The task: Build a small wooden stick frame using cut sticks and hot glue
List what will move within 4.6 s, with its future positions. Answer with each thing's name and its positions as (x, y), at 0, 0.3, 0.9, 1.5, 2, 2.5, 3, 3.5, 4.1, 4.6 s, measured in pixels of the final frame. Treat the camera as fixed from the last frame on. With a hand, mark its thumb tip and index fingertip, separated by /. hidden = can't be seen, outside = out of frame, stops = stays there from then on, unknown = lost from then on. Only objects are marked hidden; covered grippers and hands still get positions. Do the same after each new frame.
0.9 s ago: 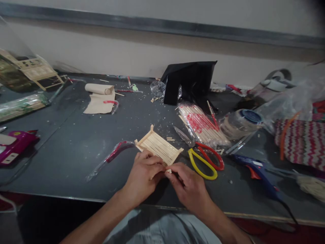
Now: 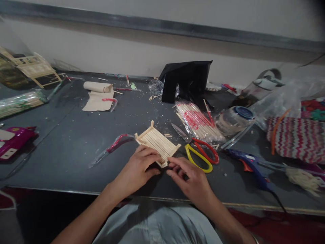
wooden stick frame with four legs: (157, 145) (153, 146) (148, 149) (149, 148) (149, 148) (149, 148) (151, 148) (150, 137) (147, 147) (149, 149)
clear and red plastic wrapper strip: (112, 148) (105, 159) (102, 181) (103, 180) (103, 180) (103, 180) (103, 180) (101, 181) stops
left hand: (160, 169)/(165, 162) (161, 166)/(164, 166) (162, 164)/(167, 166) (162, 163)/(167, 166) (163, 164)/(166, 166) (162, 164)/(166, 166) (163, 164)/(167, 165) (154, 154)/(153, 154) (160, 162)/(163, 164) (163, 165)/(167, 166)
right hand: (169, 170)/(166, 162) (171, 168)/(166, 163) (169, 165)/(167, 167) (169, 165)/(170, 173) (169, 167)/(168, 169) (169, 166)/(168, 167) (174, 167)/(173, 175) (187, 176)/(189, 191) (170, 167)/(167, 163) (168, 166)/(166, 164)

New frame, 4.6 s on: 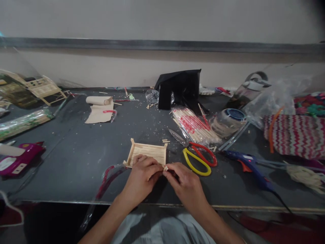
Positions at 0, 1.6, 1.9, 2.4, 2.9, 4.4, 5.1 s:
wooden stick frame with four legs: (147, 155) (139, 162) (139, 163) (139, 162) (144, 155) (144, 137) (138, 143)
left hand: (162, 170)/(166, 171) (109, 190)/(115, 180) (105, 183)/(108, 175) unknown
right hand: (166, 171)/(164, 170) (164, 163)/(150, 158) (164, 162)/(159, 165) (158, 155)/(165, 164) (164, 150)/(169, 159) (166, 142)/(164, 136) (158, 153)/(156, 154)

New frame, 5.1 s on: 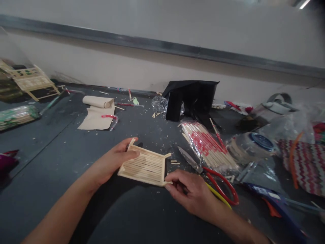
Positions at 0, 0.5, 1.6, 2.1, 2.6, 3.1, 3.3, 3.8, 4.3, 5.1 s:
left hand: (141, 151)/(138, 139) (116, 155)/(119, 147) (165, 189)/(168, 186) (167, 184)/(168, 188) (166, 186)/(168, 192) (166, 186)/(166, 193) (166, 186)/(166, 192) (165, 185)/(165, 193) (165, 186)/(165, 193) (150, 194)/(158, 186)
right hand: (169, 184)/(166, 185) (165, 190)/(161, 177) (169, 187)/(163, 189) (170, 187)/(163, 189) (169, 188)/(162, 190) (168, 189)/(162, 190) (169, 189)/(162, 190) (169, 189)/(163, 190) (168, 189)/(162, 189) (165, 191)/(159, 183)

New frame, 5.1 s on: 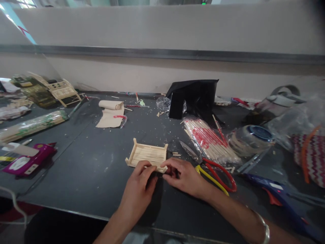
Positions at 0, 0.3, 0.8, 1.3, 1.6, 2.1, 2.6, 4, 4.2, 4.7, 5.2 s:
wooden stick frame with four legs: (148, 157) (148, 156) (148, 156) (149, 157) (155, 152) (184, 130) (170, 143) (157, 129) (158, 129) (160, 131) (157, 130)
left hand: (153, 177)/(159, 170) (152, 171)/(160, 170) (152, 170)/(160, 170) (151, 169)/(157, 170) (149, 161)/(153, 160) (159, 130)/(162, 132) (156, 134)/(171, 140) (156, 134)/(155, 127) (160, 137)/(156, 127) (162, 141)/(159, 131) (155, 134)/(155, 128)
right hand: (166, 175)/(161, 169) (165, 173)/(161, 171) (164, 172)/(162, 172) (168, 174)/(161, 160) (177, 154)/(175, 150) (188, 153)/(190, 136) (179, 164)/(177, 155) (180, 154)/(181, 143) (179, 155)/(181, 143) (178, 155)/(177, 152) (186, 152)/(184, 145)

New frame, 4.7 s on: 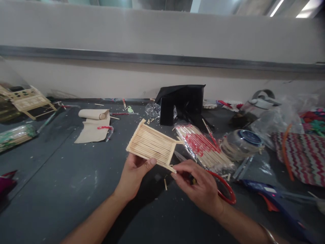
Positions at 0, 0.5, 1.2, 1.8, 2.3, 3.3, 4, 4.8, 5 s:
wooden stick frame with four legs: (152, 146) (148, 145) (148, 153) (159, 129) (167, 134) (135, 193) (128, 194) (145, 199) (145, 200)
left hand: (155, 159)/(150, 145) (146, 151)/(146, 142) (137, 145)/(149, 146) (146, 143)/(145, 130) (151, 146)/(151, 132) (116, 206)/(133, 213) (141, 234)/(138, 215) (124, 243)/(132, 231) (111, 220)/(112, 207)
right hand: (175, 173)/(173, 171) (182, 169)/(180, 161) (178, 156)/(168, 138) (181, 142)/(181, 143) (176, 138)/(169, 137) (169, 217)/(156, 203) (160, 216)/(151, 210) (162, 214)/(154, 212) (164, 228)/(156, 227)

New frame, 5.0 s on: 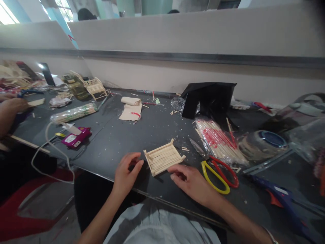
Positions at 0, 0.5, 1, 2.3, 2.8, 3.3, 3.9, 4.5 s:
wooden stick frame with four legs: (163, 159) (164, 159) (165, 160) (183, 149) (179, 145) (163, 147) (161, 153) (160, 152)
left hand: (141, 162)/(142, 156) (146, 155)/(147, 155) (148, 157)/(148, 156) (179, 154)/(179, 149) (188, 151)/(189, 146) (167, 162)/(171, 160) (159, 171)/(164, 167) (160, 169)/(165, 169)
right hand: (173, 176)/(168, 175) (175, 181)/(170, 180) (175, 177)/(170, 169) (195, 154)/(190, 152) (198, 146)/(191, 136) (178, 159)/(170, 156) (164, 173)/(162, 171) (164, 172)/(162, 173)

